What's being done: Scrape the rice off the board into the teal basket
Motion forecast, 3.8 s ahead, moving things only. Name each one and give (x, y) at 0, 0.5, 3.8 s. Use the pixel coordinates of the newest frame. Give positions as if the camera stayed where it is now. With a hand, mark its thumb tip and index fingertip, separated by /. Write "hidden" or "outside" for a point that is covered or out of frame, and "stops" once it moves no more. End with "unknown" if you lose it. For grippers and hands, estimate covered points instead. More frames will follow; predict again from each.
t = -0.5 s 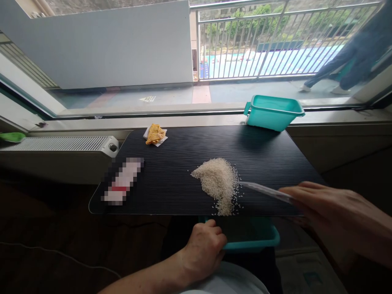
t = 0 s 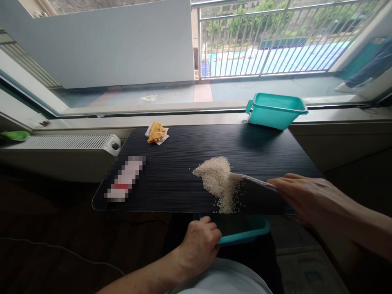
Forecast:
white slotted plastic scraper: (257, 182) (267, 211) (256, 174)
right hand: (284, 188)/(270, 193) (298, 222)/(282, 224) (274, 180)/(267, 184)

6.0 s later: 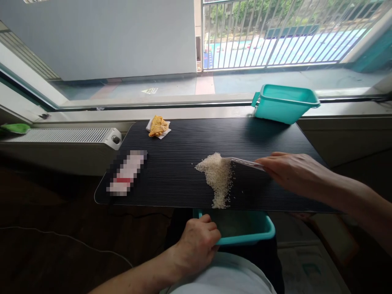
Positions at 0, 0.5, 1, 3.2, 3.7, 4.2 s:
white slotted plastic scraper: (246, 164) (250, 169) (255, 175) (243, 164) (249, 206) (257, 206)
teal plastic basket: (238, 227) (239, 228) (238, 228) (233, 227) (233, 226) (230, 220)
left hand: (215, 240)/(212, 245) (218, 242)/(214, 246) (214, 243)/(211, 246) (212, 240)/(208, 246) (213, 236)/(209, 241) (208, 229)/(202, 232)

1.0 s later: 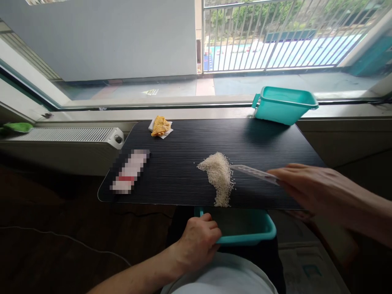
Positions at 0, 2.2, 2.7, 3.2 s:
white slotted plastic scraper: (256, 174) (244, 164) (251, 203) (258, 202)
teal plastic basket: (239, 226) (235, 225) (234, 224) (232, 219)
left hand: (216, 241)/(212, 244) (214, 238)/(210, 244) (215, 234)/(211, 239) (209, 227)/(203, 231)
right hand: (282, 181)/(272, 186) (264, 167)/(262, 176) (282, 220)/(277, 231) (285, 220)/(279, 232)

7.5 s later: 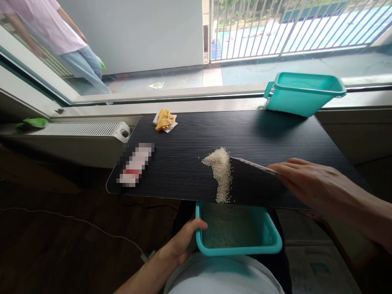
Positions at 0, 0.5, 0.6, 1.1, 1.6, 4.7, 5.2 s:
white slotted plastic scraper: (256, 167) (257, 217) (256, 214) (241, 207) (247, 194) (248, 216) (242, 213)
right hand: (282, 174)/(271, 179) (303, 235)/(272, 225) (301, 233)/(271, 222) (285, 221)/(257, 219) (284, 207)/(270, 215) (285, 215)/(259, 216) (278, 213)/(259, 217)

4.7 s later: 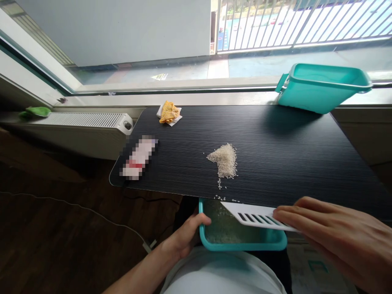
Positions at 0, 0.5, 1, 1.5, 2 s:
white slotted plastic scraper: (256, 216) (250, 212) (249, 182) (207, 137) (228, 171)
pile of white rice: (225, 160) (224, 160) (224, 158) (226, 163) (230, 193)
right hand: (298, 218)/(269, 217) (289, 215)/(267, 218) (289, 184)/(270, 189) (224, 130)/(216, 133) (250, 170)/(234, 171)

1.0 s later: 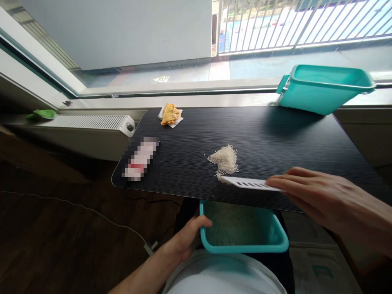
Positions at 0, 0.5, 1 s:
white slotted plastic scraper: (250, 184) (207, 139) (228, 173)
pile of white rice: (225, 160) (226, 165) (231, 195)
right hand: (290, 187)/(271, 191) (225, 132)/(217, 135) (250, 172)/(234, 173)

